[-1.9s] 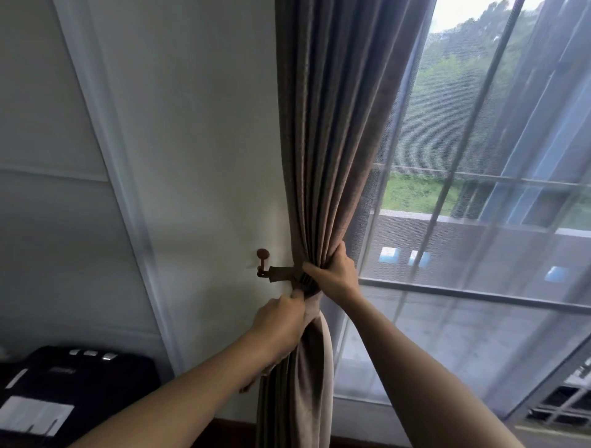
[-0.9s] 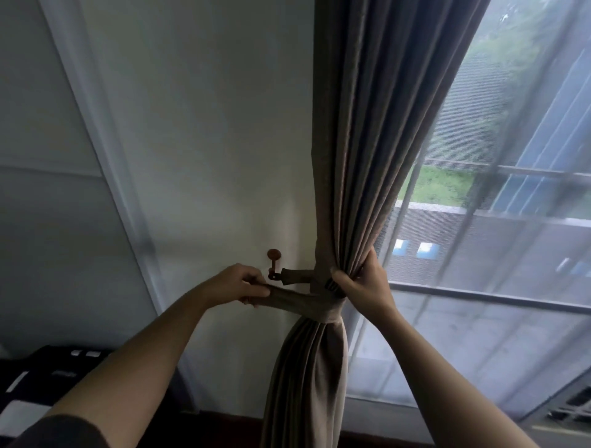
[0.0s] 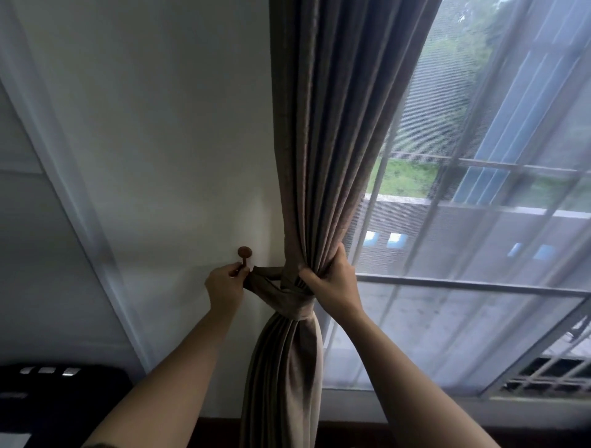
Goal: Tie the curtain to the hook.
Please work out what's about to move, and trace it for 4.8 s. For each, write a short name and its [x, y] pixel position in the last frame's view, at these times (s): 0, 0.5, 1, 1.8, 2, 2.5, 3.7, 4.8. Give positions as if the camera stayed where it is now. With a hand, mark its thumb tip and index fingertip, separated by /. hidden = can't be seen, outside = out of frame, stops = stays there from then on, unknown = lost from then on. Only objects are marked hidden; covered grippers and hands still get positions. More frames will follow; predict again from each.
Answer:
brown pleated curtain: [316, 225] [303, 224] [302, 230] [299, 225] [297, 226] [298, 227] [298, 236] [284, 245]
left hand: [244, 267]/[240, 267] [245, 296]/[239, 287] [297, 349]/[290, 348] [282, 289]/[280, 294] [285, 283]/[287, 285] [291, 294]/[286, 297] [267, 316]/[269, 305] [266, 331]/[259, 308]
right hand: [301, 267]/[320, 250] [319, 313]/[327, 298] [314, 352]/[305, 301] [303, 287]/[309, 276] [302, 283]/[311, 280] [306, 295]/[312, 279] [307, 312]/[308, 298] [298, 316]/[294, 311]

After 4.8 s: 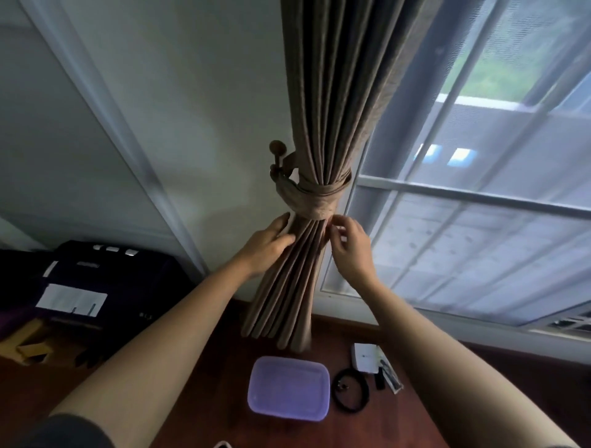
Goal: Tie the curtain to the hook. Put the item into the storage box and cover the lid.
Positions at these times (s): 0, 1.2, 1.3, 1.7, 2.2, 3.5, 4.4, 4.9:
brown pleated curtain: [325, 139] [321, 142] [322, 141] [318, 143] [327, 144] [302, 130] [303, 335] [303, 335]
translucent purple storage box: [288, 390] [288, 390] [288, 390] [288, 390] [288, 390] [288, 390] [288, 390] [306, 416]
translucent purple lid: [288, 388] [288, 388] [288, 388] [288, 388] [288, 388] [288, 388] [288, 388] [303, 409]
left hand: [296, 237]/[291, 214] [315, 243]/[300, 235] [313, 242]/[300, 236] [310, 239]/[300, 243] [312, 236]/[301, 235] [285, 292]/[276, 287] [275, 401]/[263, 396] [262, 373]/[248, 373]
right hand: [333, 226]/[330, 220] [336, 239]/[337, 223] [333, 240]/[337, 224] [328, 236]/[329, 220] [342, 239]/[338, 235] [346, 307]/[342, 304] [330, 403]/[341, 390] [317, 384]/[333, 373]

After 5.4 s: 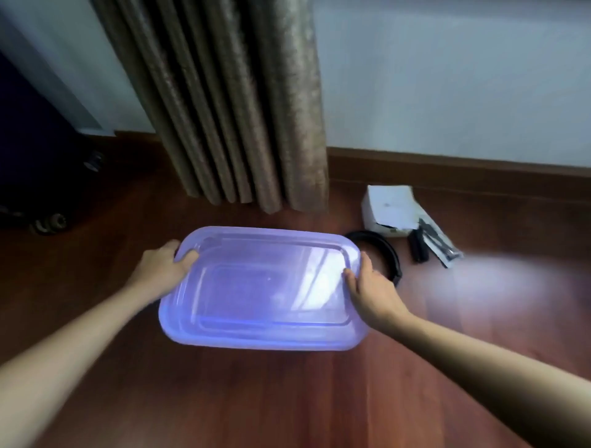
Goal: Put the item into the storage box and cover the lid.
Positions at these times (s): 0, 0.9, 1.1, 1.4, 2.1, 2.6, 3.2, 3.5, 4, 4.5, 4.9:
translucent purple storage box: [264, 296] [427, 376] [430, 377] [437, 372] [438, 372] [438, 372] [438, 372] [438, 372] [435, 369] stops
translucent purple lid: [266, 285] [429, 367] [431, 367] [436, 362] [540, 301] [573, 315] [543, 315] [562, 322] stops
left hand: [198, 247]/[185, 260] [362, 322]/[339, 318] [370, 319]/[349, 305] [370, 307]/[355, 303] [431, 269]/[411, 245] [415, 315]/[403, 278] [415, 316]/[404, 277] [416, 318]/[404, 276] [384, 249]/[366, 226] [394, 232]/[388, 202] [387, 219]/[385, 201]
right hand: [345, 267]/[360, 251] [528, 363]/[526, 357] [526, 356]/[524, 373] [534, 352]/[522, 350] outside outside outside [545, 321]/[550, 303] [515, 332]/[509, 322] [514, 332]/[514, 330] [514, 334]/[514, 329]

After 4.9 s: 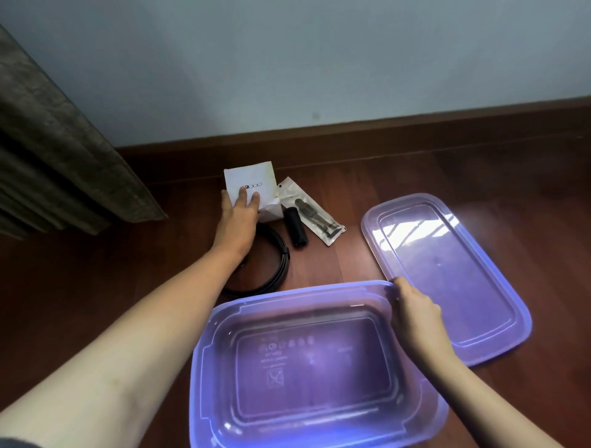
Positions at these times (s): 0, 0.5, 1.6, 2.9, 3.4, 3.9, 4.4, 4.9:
small white cardboard box: [253, 191] [307, 333] [262, 355] stops
coiled black cable: [254, 262] [254, 262] [254, 262] [249, 251] [301, 243] [368, 351] [353, 349] [353, 351]
left hand: [253, 208]/[250, 188] [288, 380]/[288, 331] [256, 301]/[243, 272] [231, 266]/[223, 244] [272, 275]/[280, 241] [333, 337]/[330, 323] [314, 331]/[326, 315] [302, 238]/[300, 220]
right hand: [395, 302]/[395, 297] [398, 299]/[394, 294] [401, 301]/[386, 284] [401, 298]/[387, 282] [393, 301]/[384, 285] [399, 298]/[379, 288] [400, 304]/[383, 289] [392, 300]/[385, 290]

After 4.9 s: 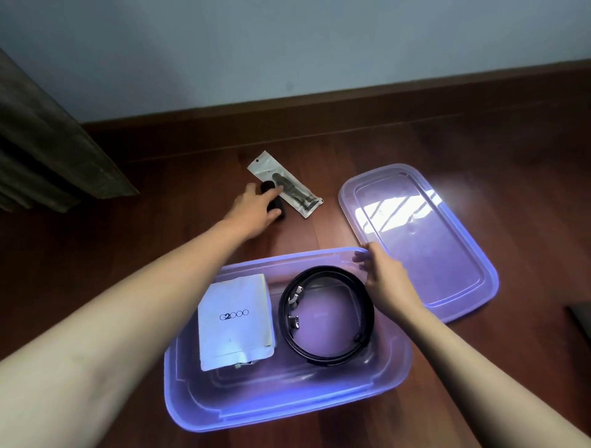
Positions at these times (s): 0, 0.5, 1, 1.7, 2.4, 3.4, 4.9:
translucent purple storage box: [288, 338] [289, 339] [287, 336] [283, 343] [287, 338] [291, 333] [303, 330]
small black cylinder: [272, 199] [284, 194] [337, 300] [334, 308] stops
white plastic packet with watch strap: [287, 185] [287, 185] [287, 185] [284, 181] [315, 232] [301, 327] [301, 323]
left hand: [277, 211]/[276, 194] [301, 214]/[293, 195] [334, 316]/[345, 295] [307, 212]/[297, 209] [306, 254]/[315, 221] [314, 345]/[295, 280] [370, 202]/[346, 180]
right hand: [365, 267]/[358, 258] [365, 267]/[358, 257] [373, 272]/[359, 258] [357, 265]/[359, 260] [357, 267]/[357, 258] [364, 266]/[358, 259] [449, 260]/[497, 257]

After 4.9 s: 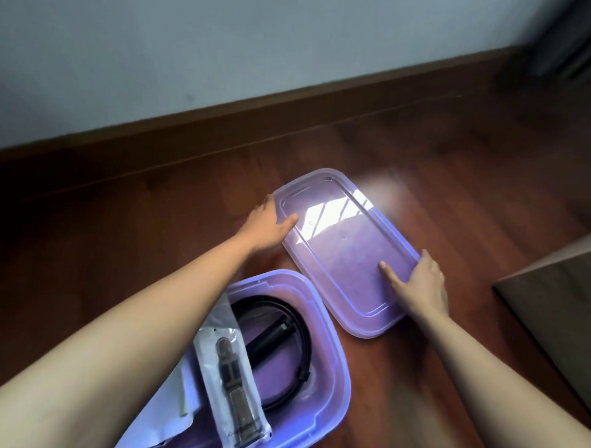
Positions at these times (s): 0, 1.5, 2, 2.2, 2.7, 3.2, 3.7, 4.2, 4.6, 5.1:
translucent purple storage box: [245, 374] [245, 374] [238, 364] [237, 366] [231, 369] [228, 366] [101, 346] outside outside outside
translucent purple lid: [346, 249] [209, 390] [214, 387] [213, 388] [205, 392] [202, 390] [17, 382] outside outside outside
small white cardboard box: [166, 411] [166, 411] [166, 411] [166, 411] [133, 397] [132, 396] outside outside outside outside
coiled black cable: [257, 353] [257, 353] [257, 353] [257, 353] [255, 357] [254, 357] [116, 327] outside outside outside
white plastic packet with watch strap: [231, 374] [231, 374] [231, 374] [231, 374] [228, 374] [228, 375] [77, 357] outside outside outside
left hand: [296, 214]/[269, 193] outside [51, 392]/[44, 385] [54, 395]/[69, 385] [42, 405]/[97, 398] [48, 414]/outside outside unknown
right hand: [383, 262]/[427, 250] [259, 282]/[251, 270] [284, 268]/[299, 249] [284, 294]/[293, 274] [279, 306]/[284, 310] [287, 315]/[303, 324] [143, 276]/[184, 290] outside outside outside

